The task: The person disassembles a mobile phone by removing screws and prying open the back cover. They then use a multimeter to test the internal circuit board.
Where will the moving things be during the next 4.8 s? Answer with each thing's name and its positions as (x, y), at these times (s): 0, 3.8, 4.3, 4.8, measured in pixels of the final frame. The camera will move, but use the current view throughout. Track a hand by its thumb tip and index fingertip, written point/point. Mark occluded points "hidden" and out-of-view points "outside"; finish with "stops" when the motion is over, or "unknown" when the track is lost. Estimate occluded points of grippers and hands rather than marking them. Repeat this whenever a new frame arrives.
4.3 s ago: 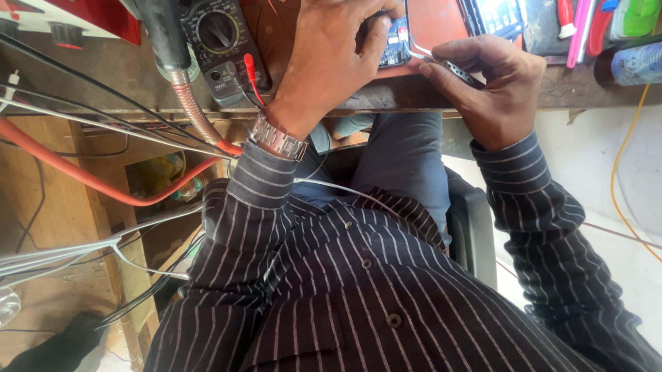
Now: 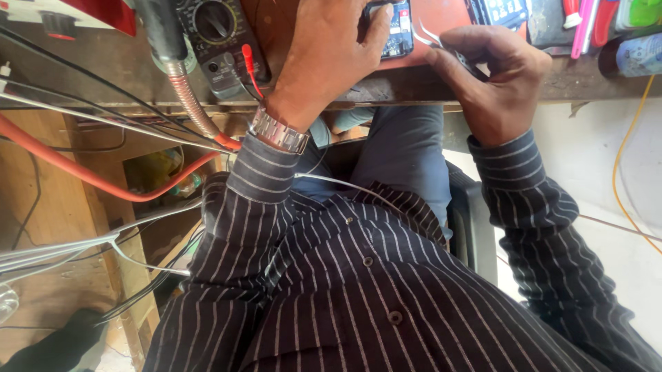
curved metal tweezers: (455, 55) (437, 45) (494, 11) hidden
right hand: (436, 54)/(448, 36) (429, 46)/(433, 34) (497, 0)/outside outside

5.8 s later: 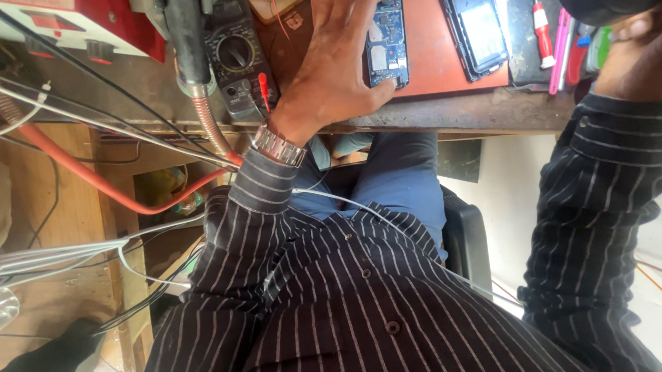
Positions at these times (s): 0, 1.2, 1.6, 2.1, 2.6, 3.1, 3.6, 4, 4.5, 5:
curved metal tweezers: hidden (646, 0) (559, 31) (560, 27) (554, 32) (541, 42) (531, 49) (524, 54) (434, 91) (431, 104)
microscope with black ring light: (610, 8) outside outside outside outside outside outside (547, 2) stops
left hand: (393, 75)/outside (383, 78)/outside (387, 79)/outside (392, 71)/outside (392, 80)/outside (396, 77)/outside (401, 77)/outside (395, 89)/outside (395, 97)/outside (391, 106)/(401, 20)
right hand: outside/(643, 6) outside outside outside/(571, 12) outside/(565, 23) outside outside (505, 55)/(510, 50) (411, 95)/(418, 71) (402, 102)/(409, 74)

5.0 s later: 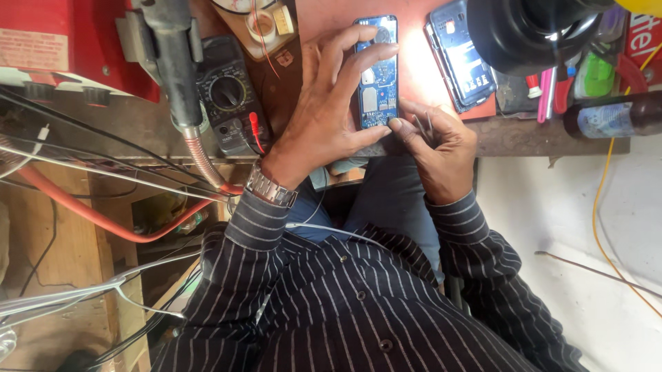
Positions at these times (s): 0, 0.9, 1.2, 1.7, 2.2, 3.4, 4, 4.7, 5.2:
opened phone with blue circuit board: (378, 77) (378, 77) (378, 75) (376, 75) (381, 74) (379, 71) (375, 70) (377, 79) (363, 81)
left hand: (384, 130)/(390, 52) (387, 135)/(392, 55) (385, 135)/(390, 52) (389, 137)/(383, 46) (391, 137)/(380, 60) (388, 135)/(379, 49) (387, 128)/(375, 40) (398, 112)/(387, 16) (288, 124)/(262, 103)
right hand: (395, 126)/(401, 99) (395, 127)/(401, 99) (395, 126)/(401, 99) (396, 130)/(399, 104) (392, 127)/(400, 95) (390, 127)/(400, 92) (390, 122)/(395, 89) (529, 59)/(531, 46) (450, 103)/(445, 91)

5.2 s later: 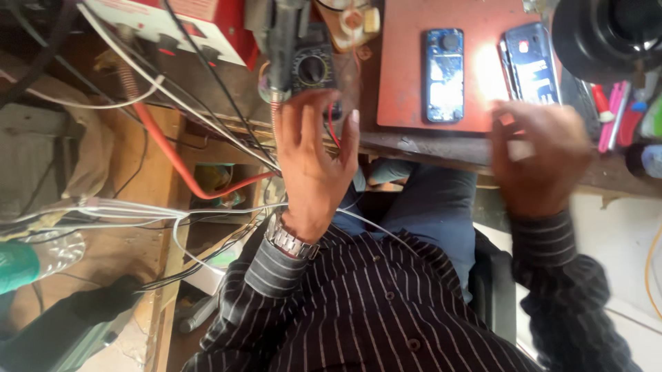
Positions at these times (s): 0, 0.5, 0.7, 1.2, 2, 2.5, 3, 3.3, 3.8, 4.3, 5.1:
black digital multimeter: (313, 68) (321, 67) (321, 71) (332, 76) (325, 62) (327, 57) (333, 57) (331, 57) (337, 56) (341, 67) (345, 70)
left hand: (350, 117)/(333, 92) (353, 101)/(303, 59) (348, 107)/(300, 68) (344, 126)/(294, 89) (332, 119)/(287, 83) (335, 114)/(293, 82) (349, 118)/(298, 80) (356, 117)/(297, 89) (365, 114)/(306, 89) (373, 119)/(312, 91) (369, 118)/(319, 93)
right hand: (507, 125)/(504, 113) (397, 124)/(397, 110) (393, 129)/(393, 114) (388, 115)/(389, 75) (378, 99)/(373, 87) (384, 101)/(381, 95) (383, 116)/(375, 102) (379, 107)/(377, 69) (371, 95)/(362, 62) (378, 90)/(357, 51) (379, 49)/(370, 39)

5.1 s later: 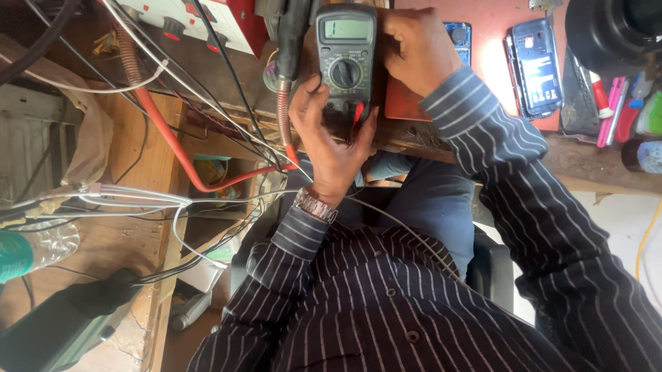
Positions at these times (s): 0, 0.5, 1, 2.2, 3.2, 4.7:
black digital multimeter: (346, 64) (352, 57) (355, 51) (336, 53) stops
red and black test leads: (355, 126) (355, 126) (355, 126) (357, 154) (410, 211) (423, 196)
left hand: (371, 113)/(323, 85) (376, 105)/(341, 72) (378, 103)/(335, 64) (373, 154)/(370, 154) (357, 165)/(364, 174) (445, 173)/(455, 124)

